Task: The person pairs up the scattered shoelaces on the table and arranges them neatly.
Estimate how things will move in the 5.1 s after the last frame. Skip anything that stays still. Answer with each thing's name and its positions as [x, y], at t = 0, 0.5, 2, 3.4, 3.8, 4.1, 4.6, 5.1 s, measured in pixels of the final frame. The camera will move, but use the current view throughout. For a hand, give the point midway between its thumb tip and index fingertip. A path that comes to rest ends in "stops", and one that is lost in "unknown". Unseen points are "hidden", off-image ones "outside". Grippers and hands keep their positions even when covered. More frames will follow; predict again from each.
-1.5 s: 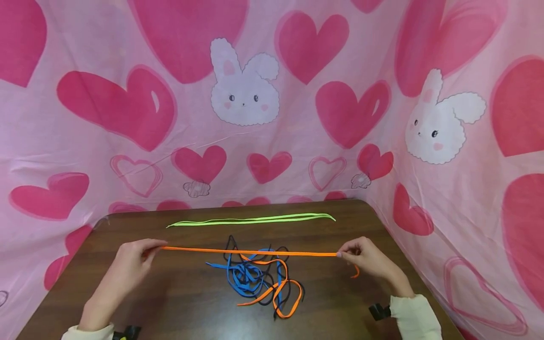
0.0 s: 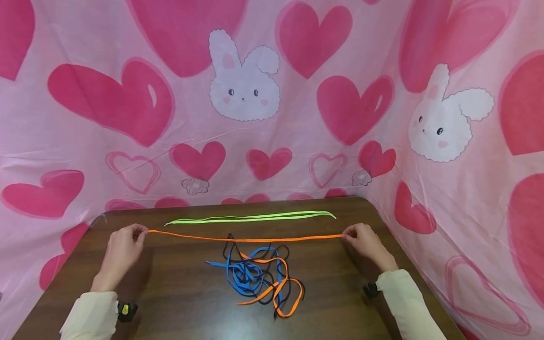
orange shoelace: [285, 285] [285, 285] [285, 285] [281, 287] [280, 285] [280, 283] [281, 279] [283, 273]
left hand: [142, 235] [146, 236] [154, 249] [251, 253] [259, 261] [262, 259] [262, 260] [251, 254]
right hand: [344, 239] [340, 229] [343, 230] [271, 269] [265, 270] [262, 264] [265, 261] [275, 261]

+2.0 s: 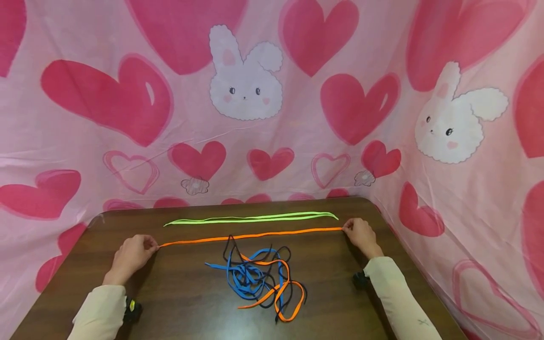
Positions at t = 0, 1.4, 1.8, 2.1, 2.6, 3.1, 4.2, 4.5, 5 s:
orange shoelace: [286, 288] [283, 290] [282, 289] [282, 288] [283, 284] [285, 277] [276, 254] [271, 251] [265, 247]
left hand: [153, 251] [253, 257] [260, 265] [264, 264] [263, 265] [252, 259] [212, 260] [201, 257] [186, 250]
right hand: [346, 231] [273, 272] [267, 273] [263, 268] [267, 266] [277, 266] [305, 261] [311, 259] [326, 254]

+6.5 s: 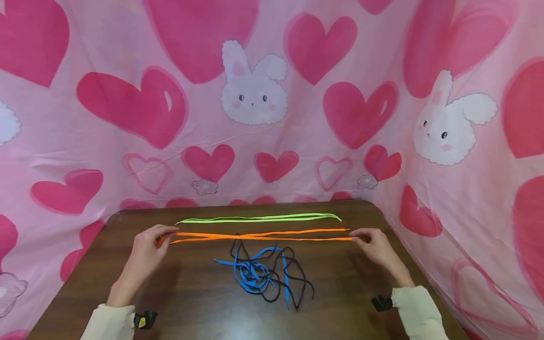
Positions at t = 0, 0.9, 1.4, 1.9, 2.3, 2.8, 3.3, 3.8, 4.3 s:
right hand: [353, 240] [358, 242] [358, 241] [356, 241] [351, 236] [346, 236] [348, 237] [348, 236] [343, 227]

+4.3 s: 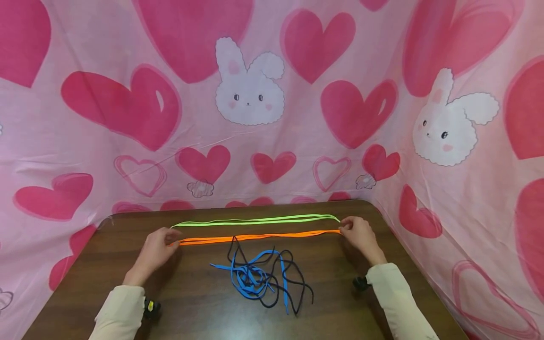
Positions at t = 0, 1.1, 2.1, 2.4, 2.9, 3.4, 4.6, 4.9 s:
black shoelace: [292, 270] [292, 270] [243, 267] [247, 265] [252, 254] [254, 258] stops
left hand: [177, 242] [237, 246] [236, 246] [240, 249] [245, 262] [239, 262] [199, 265] [187, 259]
right hand: [342, 228] [253, 261] [237, 275] [242, 270] [253, 258] [267, 261] [310, 271] [318, 271]

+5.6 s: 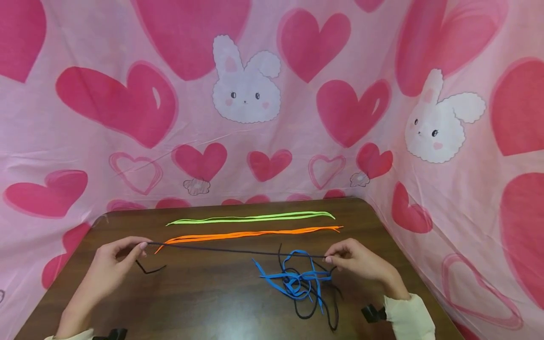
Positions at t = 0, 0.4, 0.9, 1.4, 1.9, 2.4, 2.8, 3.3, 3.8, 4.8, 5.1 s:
black shoelace: [238, 251] [227, 247] [233, 246] [237, 252] [238, 249] [240, 242] [241, 244] stops
left hand: [144, 245] [115, 239] [118, 246] [118, 251] [115, 253] [116, 253] [114, 262] [105, 265] stops
right hand: [326, 265] [331, 262] [349, 249] [354, 249] [360, 244] [357, 234] [363, 236] [369, 239] [373, 239] [377, 242] [377, 242]

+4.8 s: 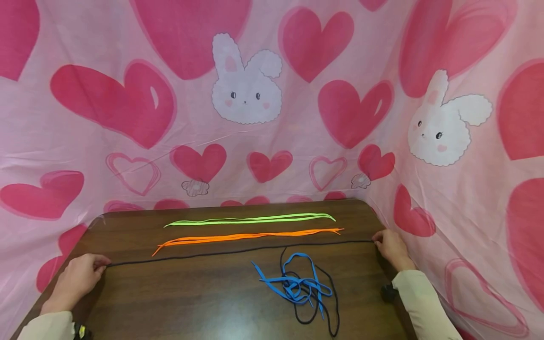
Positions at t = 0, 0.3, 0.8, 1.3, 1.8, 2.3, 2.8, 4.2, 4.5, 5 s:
black shoelace: [312, 306] [312, 306] [312, 306] [312, 306] [311, 302] [299, 292] [281, 291] [250, 277] [243, 280] [236, 285]
left hand: [100, 269] [101, 269] [143, 249] [200, 249] [248, 253] [282, 273] [267, 265] [233, 293] [223, 298] [205, 306]
right hand: [378, 244] [379, 244] [341, 258] [326, 279] [300, 268] [271, 263] [282, 258] [309, 258] [321, 259] [336, 258]

